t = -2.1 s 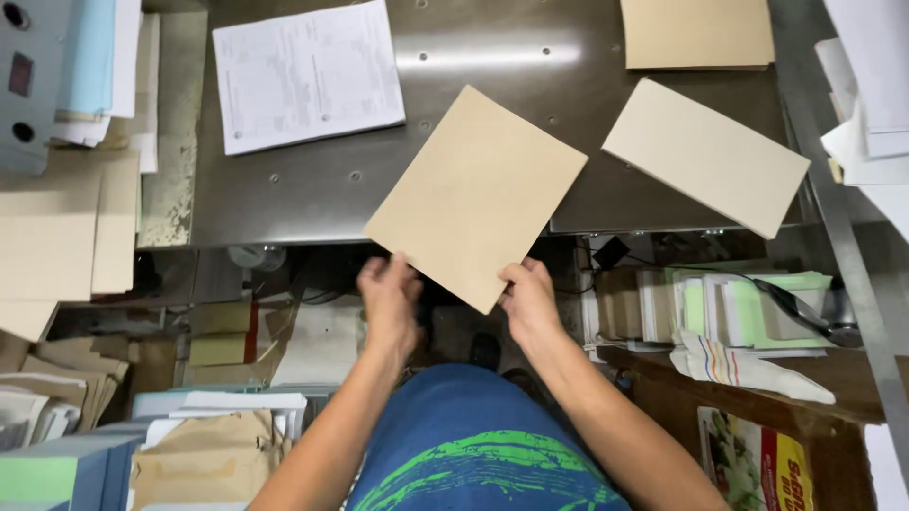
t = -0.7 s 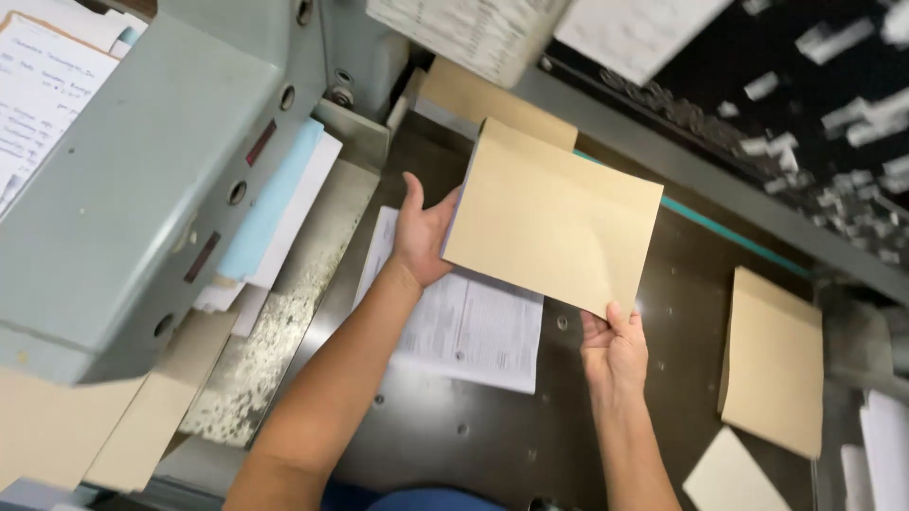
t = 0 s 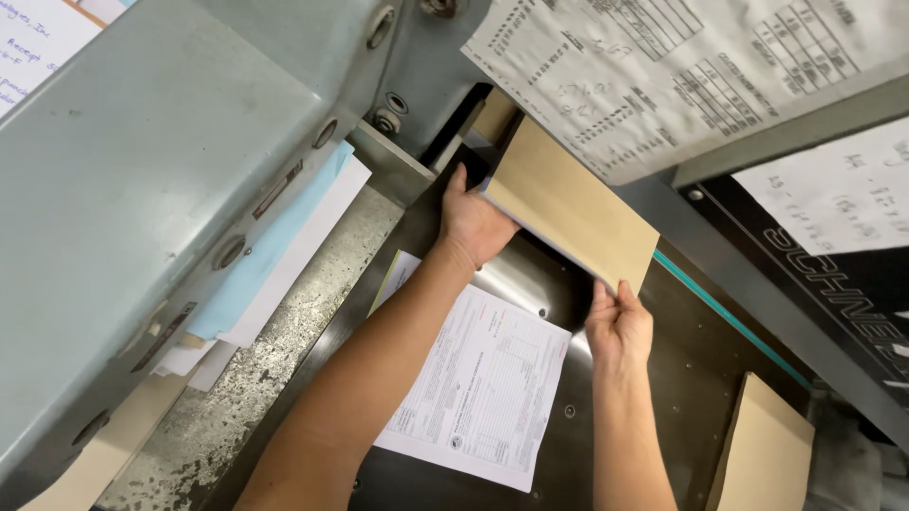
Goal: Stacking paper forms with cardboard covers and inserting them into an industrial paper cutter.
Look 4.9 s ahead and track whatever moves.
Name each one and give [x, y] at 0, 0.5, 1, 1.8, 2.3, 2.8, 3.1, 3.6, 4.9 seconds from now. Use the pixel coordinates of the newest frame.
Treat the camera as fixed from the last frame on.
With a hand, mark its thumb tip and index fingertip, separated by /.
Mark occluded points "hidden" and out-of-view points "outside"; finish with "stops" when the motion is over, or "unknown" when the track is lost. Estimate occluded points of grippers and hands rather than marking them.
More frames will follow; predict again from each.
paper stack with tan cardboard cover: [575, 209] [578, 179] [566, 165] hidden hidden hidden hidden hidden hidden
stack of white printed forms: [469, 376] [469, 376] [469, 376] hidden hidden hidden hidden hidden [367, 220]
left hand: [463, 163]/[521, 157] [493, 173]/[540, 170] [602, 162]/[598, 170] unknown
right hand: [628, 283]/[623, 273] [645, 231]/[636, 221] [696, 342]/[697, 322] outside outside outside unknown

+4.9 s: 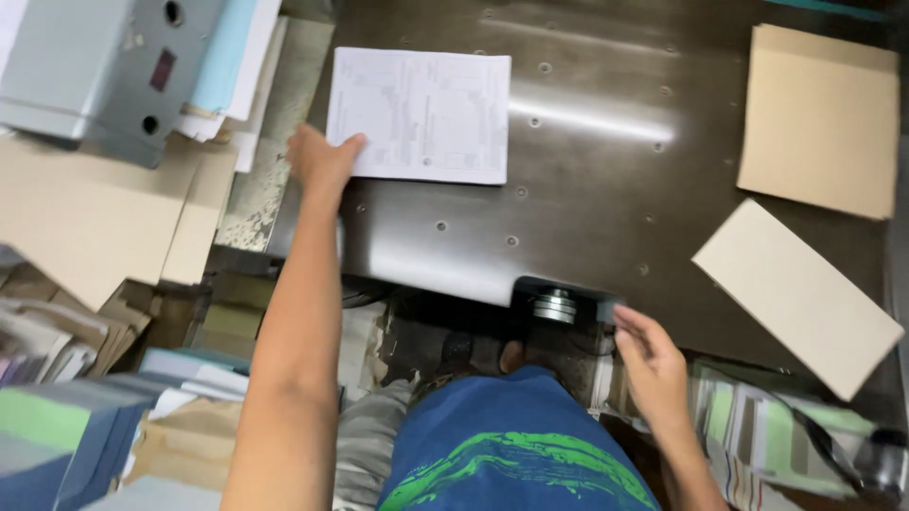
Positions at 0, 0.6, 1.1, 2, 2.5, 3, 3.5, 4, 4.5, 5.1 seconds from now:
stack of white printed forms: [419, 116] [432, 210] [432, 234] [463, 194] [467, 191] [463, 186] [461, 188] [462, 192] [461, 190] [454, 199]
left hand: [364, 137]/[302, 125] [385, 263]/[336, 264] [396, 282]/[348, 242] [525, 261]/[534, 224] [523, 238]/[519, 229] [513, 233]/[529, 207] [521, 258]/[529, 212] [501, 236]/[508, 202] [479, 225]/[483, 189] [467, 222]/[478, 186]
right hand: [623, 334]/[621, 309] [467, 214]/[456, 198] [453, 286]/[436, 263] [569, 266]/[559, 237] [575, 244]/[557, 235] [558, 260]/[563, 228] [555, 251]/[565, 235] [562, 255]/[563, 240] [566, 251]/[565, 237] [581, 239]/[551, 241]

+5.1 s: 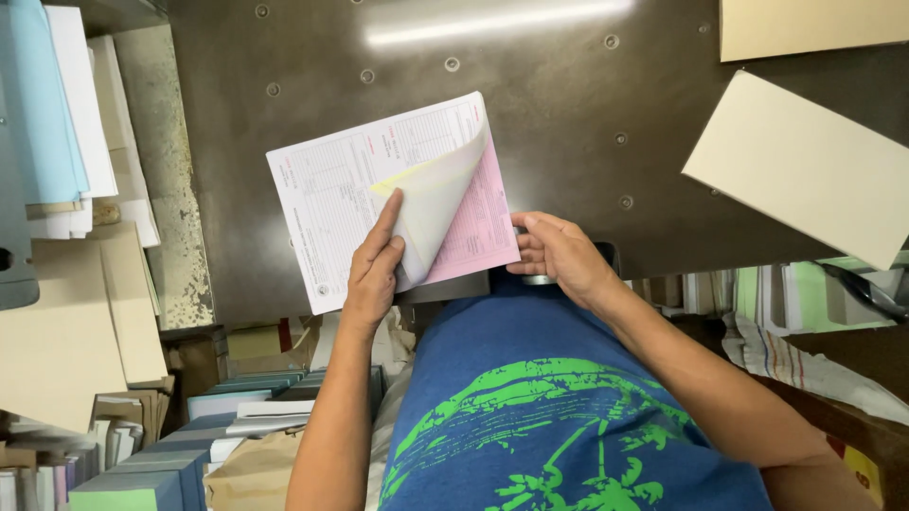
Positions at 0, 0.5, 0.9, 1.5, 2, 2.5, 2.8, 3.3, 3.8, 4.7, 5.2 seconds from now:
stack of white printed forms: [391, 202] [397, 202] [375, 233] [375, 228] [378, 230] [380, 233] [381, 234] [379, 236] [366, 227] [383, 213] [375, 217]
tan cardboard cover sheet: [812, 26] [812, 26] [812, 26] outside outside outside outside outside [572, 84] [371, 204] [365, 214]
tan cardboard cover sheet: hidden hidden hidden hidden hidden [745, 29] [742, 27] [742, 56] stops
left hand: [398, 244]/[397, 197] [405, 256]/[384, 192] [406, 271]/[400, 219] [421, 265]/[420, 228] [423, 266]/[422, 230] [429, 267]/[423, 228] [432, 268]/[424, 229] [427, 267]/[417, 227] [349, 219]/[385, 205] [306, 275]/[270, 256] [315, 270]/[281, 252]
right hand: [531, 217]/[503, 222] [531, 221]/[510, 214] [602, 157]/[604, 134] [723, 59]/[729, 48] [738, 36]/[738, 38] [738, 10]/[749, 18] [743, 19]/[749, 21] outside [569, 182]/[560, 175] [520, 250]/[518, 213] [472, 254]/[482, 225]

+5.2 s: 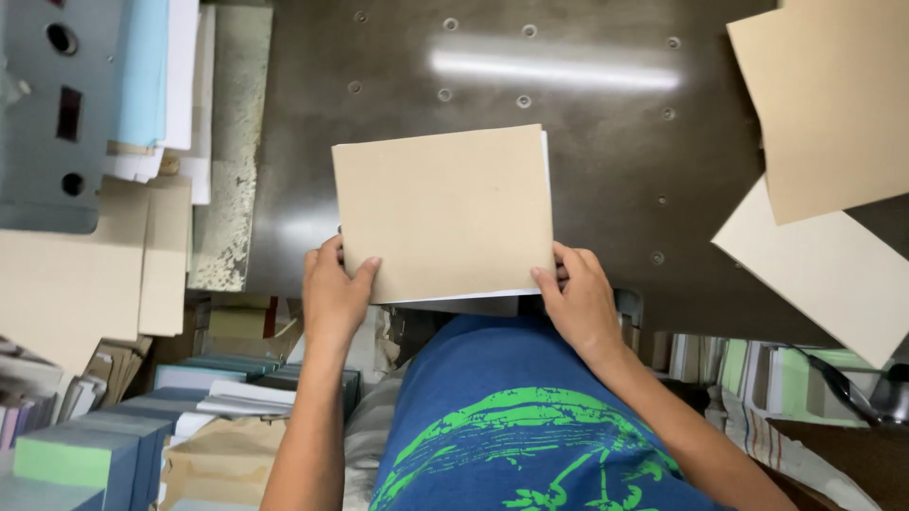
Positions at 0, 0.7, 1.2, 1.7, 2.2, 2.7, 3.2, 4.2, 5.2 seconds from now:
stack of white printed forms: [446, 220] [446, 258] [426, 230] [429, 166] [420, 163] [440, 189] [443, 201] [462, 214] [465, 234]
tan cardboard cover sheet: [443, 214] [446, 258] [425, 226] [436, 201] [430, 201] [448, 221] [451, 231] [468, 219] [469, 242]
left hand: [376, 262]/[344, 239] [378, 256]/[357, 256] [336, 237]/[353, 233] [327, 236]/[317, 206] [347, 239]/[293, 191] [352, 243]/[336, 231] [361, 263]/[331, 230] [388, 214]/[317, 175] [397, 239]/[390, 225]
right hand: [536, 270]/[548, 245] [511, 195]/[531, 215] [507, 193]/[498, 181] [546, 164]/[520, 124] [520, 182]/[517, 127] [553, 177]/[537, 161] [541, 197]/[544, 172] [528, 254]/[521, 241] [498, 198]/[503, 184]

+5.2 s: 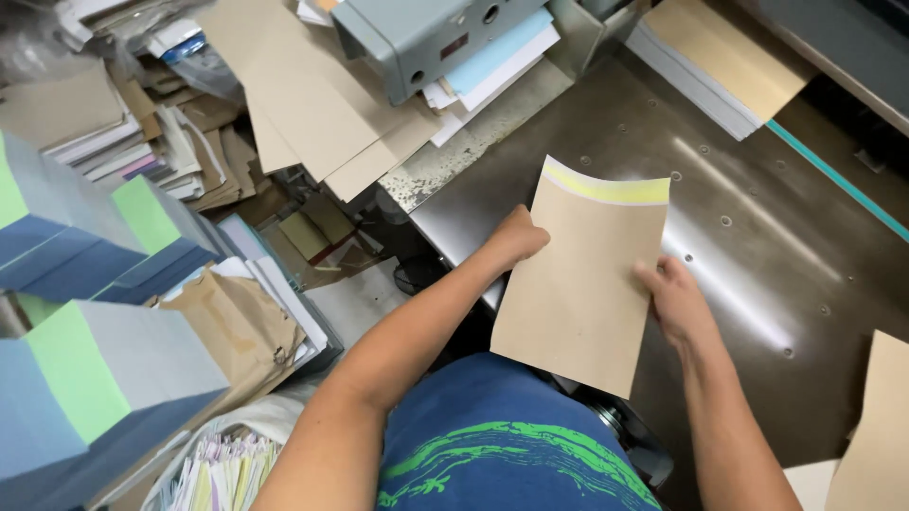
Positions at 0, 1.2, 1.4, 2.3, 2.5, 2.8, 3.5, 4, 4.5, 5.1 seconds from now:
stack of white printed forms: [585, 273] [631, 190] [634, 190] [576, 190] [569, 237] [604, 205] [603, 227] [595, 241] [683, 203] [671, 228]
tan cardboard cover sheet: [584, 281] [613, 230] [617, 227] [575, 193] [568, 240] [603, 206] [601, 229] [593, 244] [668, 224] [658, 247]
left hand: [535, 238]/[529, 226] [555, 206]/[558, 174] [561, 202]/[564, 174] [541, 241]/[541, 236] [538, 268]/[541, 266] [567, 234]/[569, 233] [513, 195]/[518, 197] [557, 195]/[552, 192] [596, 210]/[589, 161] [571, 218]/[564, 201]
right hand: [637, 265]/[639, 259] [706, 222]/[694, 198] [692, 229]/[688, 209] [657, 197]/[670, 194] [599, 206]/[614, 189] [778, 210]/[792, 199] [665, 261]/[671, 248] [681, 239]/[670, 243] [746, 264]/[770, 251] [748, 276]/[766, 262]

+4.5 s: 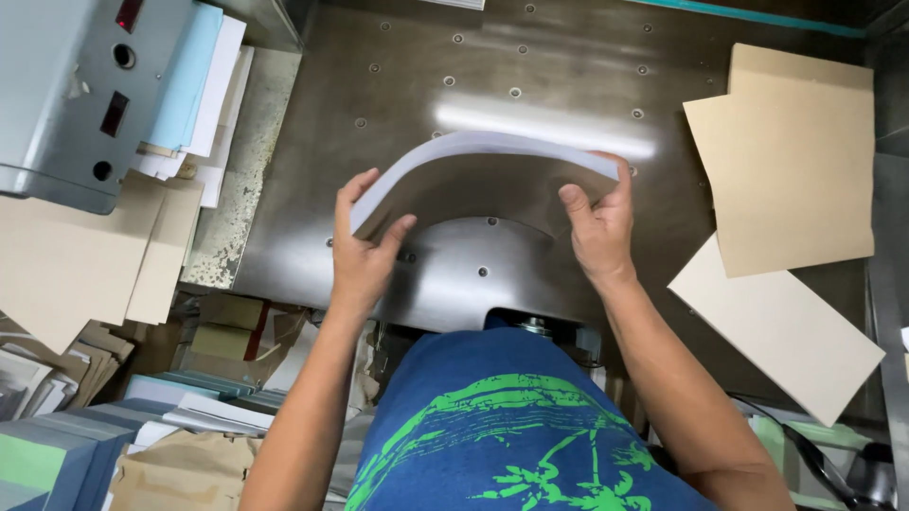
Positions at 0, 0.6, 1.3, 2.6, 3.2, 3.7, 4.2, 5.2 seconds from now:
stack of white printed forms: [480, 163] [491, 187] [510, 277] [482, 294] [477, 323] [465, 138] [457, 29] outside
tan cardboard cover sheet: [480, 189] [490, 210] [510, 277] [482, 294] [477, 323] [465, 138] [459, 22] outside
left hand: [409, 215]/[373, 176] [401, 230]/[388, 216] [448, 245]/[443, 226] [419, 338]/[411, 328] [413, 351]/[417, 324] [319, 126]/[391, 114] outside outside
right hand: [566, 185]/[585, 157] [577, 193]/[590, 166] [561, 305]/[565, 289] [501, 367]/[500, 357] [561, 365]/[555, 349] [566, 208]/[564, 192] [550, 94]/[551, 85] outside

